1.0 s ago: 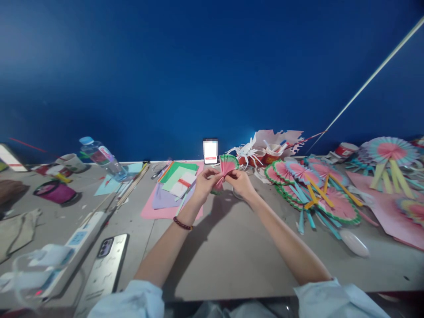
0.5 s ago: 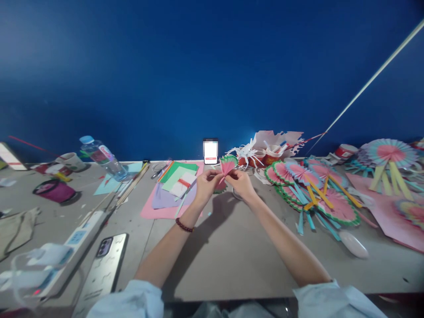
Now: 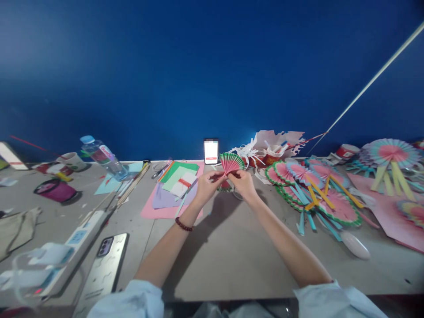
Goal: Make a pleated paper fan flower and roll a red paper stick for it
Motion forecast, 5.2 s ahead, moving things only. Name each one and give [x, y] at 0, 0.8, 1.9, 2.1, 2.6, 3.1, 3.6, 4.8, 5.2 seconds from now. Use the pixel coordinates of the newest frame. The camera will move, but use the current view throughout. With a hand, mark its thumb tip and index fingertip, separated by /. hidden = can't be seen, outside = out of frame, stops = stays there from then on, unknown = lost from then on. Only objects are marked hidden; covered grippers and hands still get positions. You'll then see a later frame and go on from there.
left hand: [228, 177]/[225, 174] [221, 170]/[221, 172] [223, 172]/[221, 170] [225, 173]/[224, 173] [227, 175]/[225, 175] [224, 171]/[224, 176] [223, 171]/[224, 175] [223, 173]/[223, 175] [225, 175]/[222, 171]

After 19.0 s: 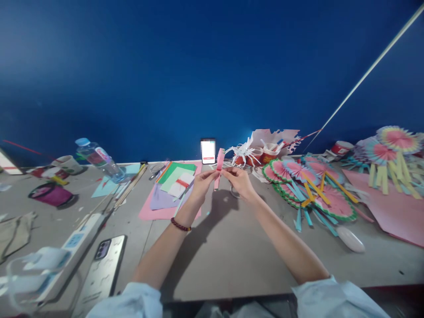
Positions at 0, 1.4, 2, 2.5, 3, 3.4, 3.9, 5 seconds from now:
pink pleated paper fan with green edge: [219, 170] [220, 168] [226, 171] [221, 187] [217, 194] [217, 196] [215, 192] [219, 200]
left hand: [221, 173]/[219, 172] [219, 173]/[220, 172] [222, 177]/[225, 179] [221, 182]/[220, 187] [217, 192]/[216, 193] [215, 191]/[215, 193] [214, 192]/[216, 194] [217, 193]/[216, 198]
right hand: [220, 170]/[222, 173] [222, 173]/[216, 169] [222, 175]/[219, 174] [218, 183]/[220, 183] [216, 193]/[217, 193] [217, 192]/[217, 193] [217, 193]/[215, 193] [218, 194]/[219, 195]

